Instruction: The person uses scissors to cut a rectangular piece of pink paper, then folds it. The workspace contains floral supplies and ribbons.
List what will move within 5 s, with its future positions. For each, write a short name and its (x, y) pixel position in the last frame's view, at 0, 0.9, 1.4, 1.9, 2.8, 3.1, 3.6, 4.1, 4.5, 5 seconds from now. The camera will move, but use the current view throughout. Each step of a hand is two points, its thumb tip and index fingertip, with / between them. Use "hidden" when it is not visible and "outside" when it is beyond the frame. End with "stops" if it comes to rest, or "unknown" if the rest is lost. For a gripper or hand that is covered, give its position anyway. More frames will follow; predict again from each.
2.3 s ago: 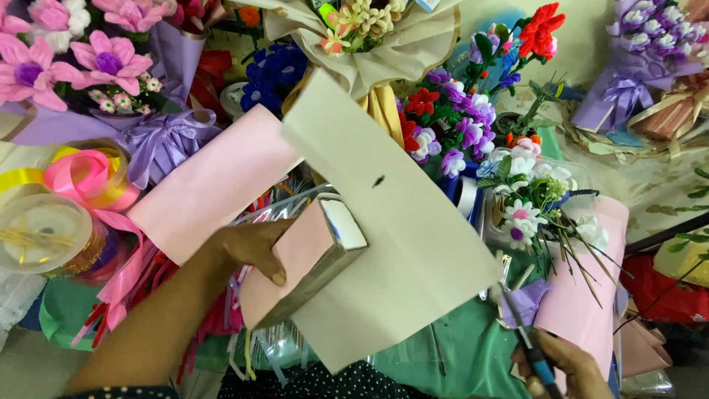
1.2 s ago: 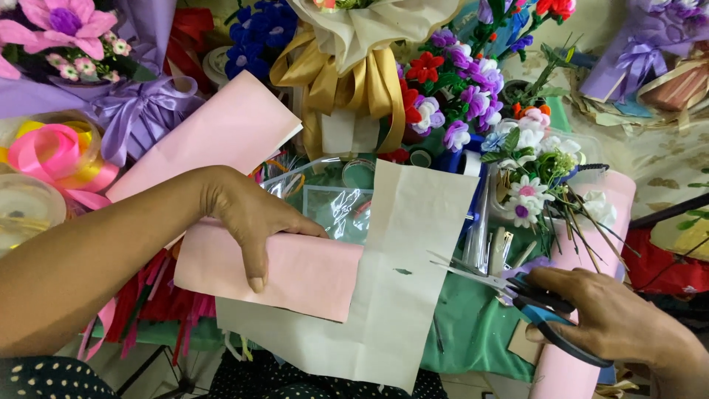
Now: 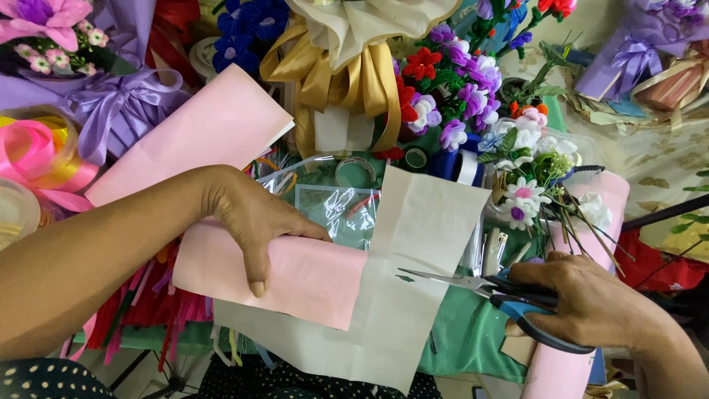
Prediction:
blue and black scissors: (498, 292) (499, 295) (487, 294) (487, 294) (478, 292) (476, 291) (495, 284) (510, 237) (496, 155) (428, 233)
pink wrapping paper with cardboard-covered foam block: (316, 288) (315, 287) (317, 293) (318, 293) (323, 295) (323, 294) (323, 288) (348, 239) (384, 273) (355, 289)
left hand: (258, 295)/(324, 259) (258, 294)/(322, 259) (263, 300)/(325, 272) (264, 298)/(329, 267) (272, 298)/(335, 272) (272, 297)/(339, 269) (272, 293)/(341, 258) (285, 280)/(331, 201) (326, 314)/(363, 245) (339, 316)/(362, 233)
right hand: (505, 317)/(522, 304) (508, 318)/(519, 308) (489, 326)/(499, 305) (489, 320)/(512, 312) (478, 320)/(502, 312) (478, 321)/(504, 313) (490, 306)/(509, 303) (509, 262)/(487, 249) (480, 231)/(430, 209) (423, 282)/(388, 232)

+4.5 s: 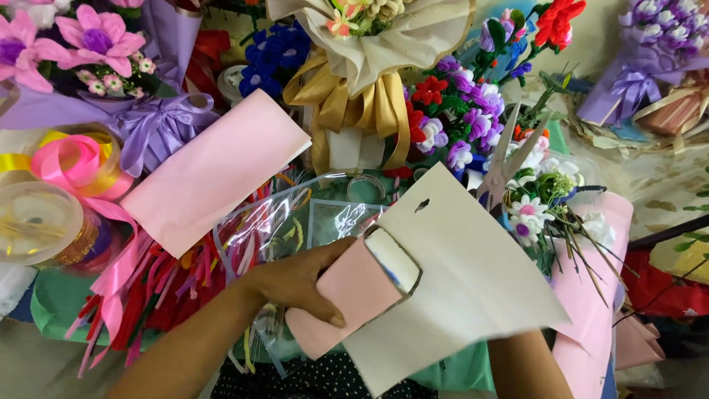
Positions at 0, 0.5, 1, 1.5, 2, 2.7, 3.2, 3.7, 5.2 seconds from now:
blue and black scissors: (497, 177) (435, 249) (417, 286) (401, 295) (386, 287) (390, 278) (429, 229) (491, 232) (401, 307)
pink wrapping paper with cardboard-covered foam block: (393, 286) (366, 302) (370, 321) (358, 338) (346, 335) (350, 337) (349, 310) (331, 268) (371, 268)
left hand: (339, 324)/(373, 259) (350, 327)/(372, 249) (363, 353)/(355, 226) (359, 373)/(349, 252) (351, 313)/(346, 251) (364, 316)/(360, 262) (350, 300)/(340, 228) (310, 272)/(336, 217) (355, 297)/(356, 230)
right hand: (484, 248)/(436, 227) (430, 293)/(397, 248) (412, 314)/(388, 266) (405, 322)/(375, 280) (391, 316)/(371, 289) (399, 306)/(382, 289) (427, 246)/(414, 243) (469, 250)/(435, 229) (370, 320)/(374, 283)

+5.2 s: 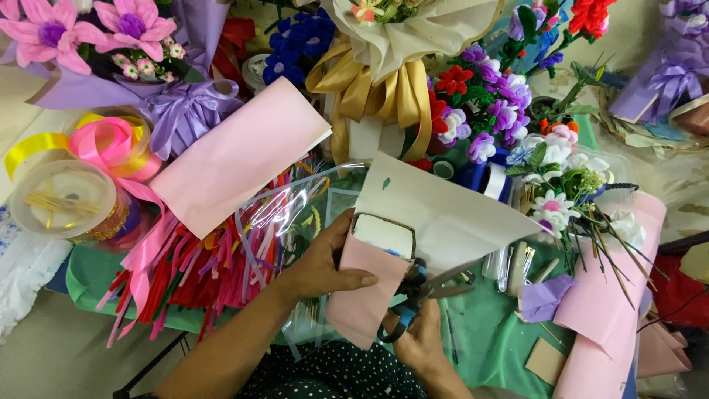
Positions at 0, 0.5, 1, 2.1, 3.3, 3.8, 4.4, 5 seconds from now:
blue and black scissors: (419, 293) (425, 305) (427, 233) (419, 204) (477, 305) (451, 329) (526, 225) (468, 266)
pink wrapping paper with cardboard-covered foam block: (390, 253) (392, 257) (386, 220) (376, 193) (375, 234) (345, 208) (384, 248) (374, 248)
left hand: (373, 279)/(377, 215) (376, 287)/(380, 219) (385, 225)/(376, 183) (384, 178)/(363, 157) (361, 282)/(357, 212) (315, 232)/(315, 193) (355, 253)/(354, 217) (378, 256)/(368, 213)
right hand: (386, 304)/(391, 268) (390, 307)/(409, 274) (396, 249)/(406, 223) (389, 222)/(394, 194) (444, 315)/(440, 293) (432, 348)/(419, 327) (460, 323)/(447, 301) (443, 265)/(431, 228)

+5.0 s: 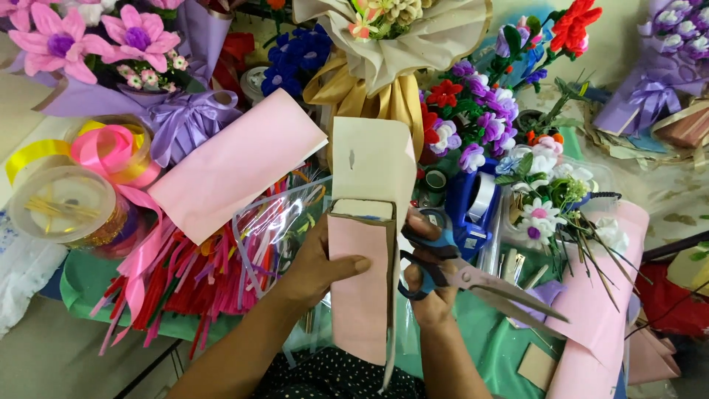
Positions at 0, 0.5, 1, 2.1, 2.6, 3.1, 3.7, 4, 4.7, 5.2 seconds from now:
blue and black scissors: (456, 274) (405, 263) (389, 261) (422, 258) (438, 263) (426, 264) (437, 267) (442, 271) (463, 276) (506, 271)
pink wrapping paper with cardboard-covered foam block: (366, 257) (365, 245) (363, 226) (373, 224) (380, 224) (381, 224) (380, 223) (381, 223) (386, 222) (398, 241)
left hand: (369, 265)/(360, 222) (375, 258)/(360, 205) (376, 253)/(346, 196) (375, 246)/(336, 173) (388, 249)/(337, 182) (409, 276)/(337, 186) (403, 291)/(332, 183) (394, 281)/(343, 182) (380, 257)/(345, 196) (389, 274)/(370, 221)
right hand: (433, 273)/(421, 237) (385, 265)/(400, 232) (382, 252)/(398, 232) (382, 239)/(397, 257) (400, 263)/(415, 267) (392, 263)/(411, 274) (398, 272)/(408, 263) (404, 273)/(413, 282) (427, 280)/(439, 253) (465, 282)/(468, 237)

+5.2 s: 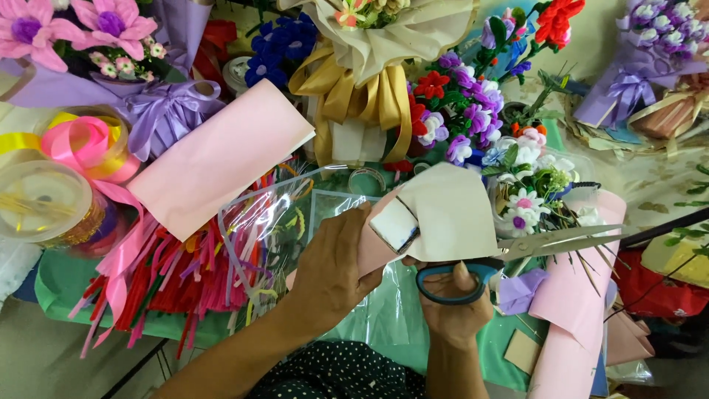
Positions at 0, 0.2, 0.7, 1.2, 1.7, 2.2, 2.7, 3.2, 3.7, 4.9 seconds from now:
blue and black scissors: (498, 256) (515, 256) (517, 220) (507, 218) (431, 327) (375, 298) (368, 278) (366, 274) (365, 272) (372, 283)
pink wrapping paper with cardboard-covered foam block: (393, 229) (386, 234) (370, 239) (367, 238) (339, 212) (337, 207) (336, 206) stops
left hand: (384, 263)/(366, 210) (382, 268)/(371, 211) (353, 242)/(390, 227) (352, 246)/(389, 231) (326, 213)/(355, 199) (343, 219)/(367, 208) (339, 214)/(369, 204) (334, 210)/(366, 200) (333, 210)/(365, 200) (309, 247)/(328, 180)
right hand: (459, 269)/(461, 225) (478, 265)/(468, 277) (471, 244)/(490, 218) (471, 241)/(482, 217) (420, 338)/(405, 340) (372, 315)/(350, 330) (361, 284)/(347, 310) (360, 282)/(347, 307) (359, 280)/(347, 306) (369, 298)/(362, 321)

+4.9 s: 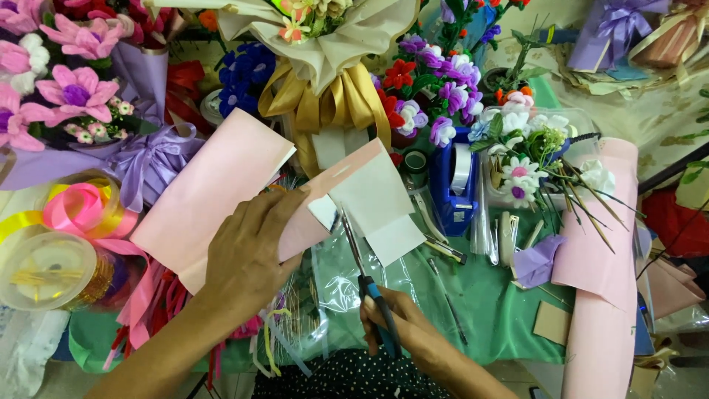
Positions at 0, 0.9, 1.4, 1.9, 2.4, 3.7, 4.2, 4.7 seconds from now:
blue and black scissors: (366, 283) (381, 288) (384, 286) (389, 289) (398, 290) (440, 313) (440, 312) (514, 286)
pink wrapping paper with cardboard-covered foam block: (310, 216) (330, 232) (336, 234) (335, 236) (328, 243) (340, 275) (340, 271) (352, 263)
left hand: (300, 259)/(298, 193) (313, 274)/(312, 205) (321, 274)/(318, 208) (323, 276)/(319, 207) (317, 295)/(314, 205) (307, 321)/(325, 228) (311, 318)/(328, 224) (339, 319)/(335, 225)
right hand: (363, 298)/(365, 321) (377, 306)/(389, 325) (378, 305)/(392, 325) (382, 309)/(400, 328) (405, 319)/(404, 331) (450, 348)/(463, 352) (446, 340)/(461, 345) (515, 297)/(496, 295)

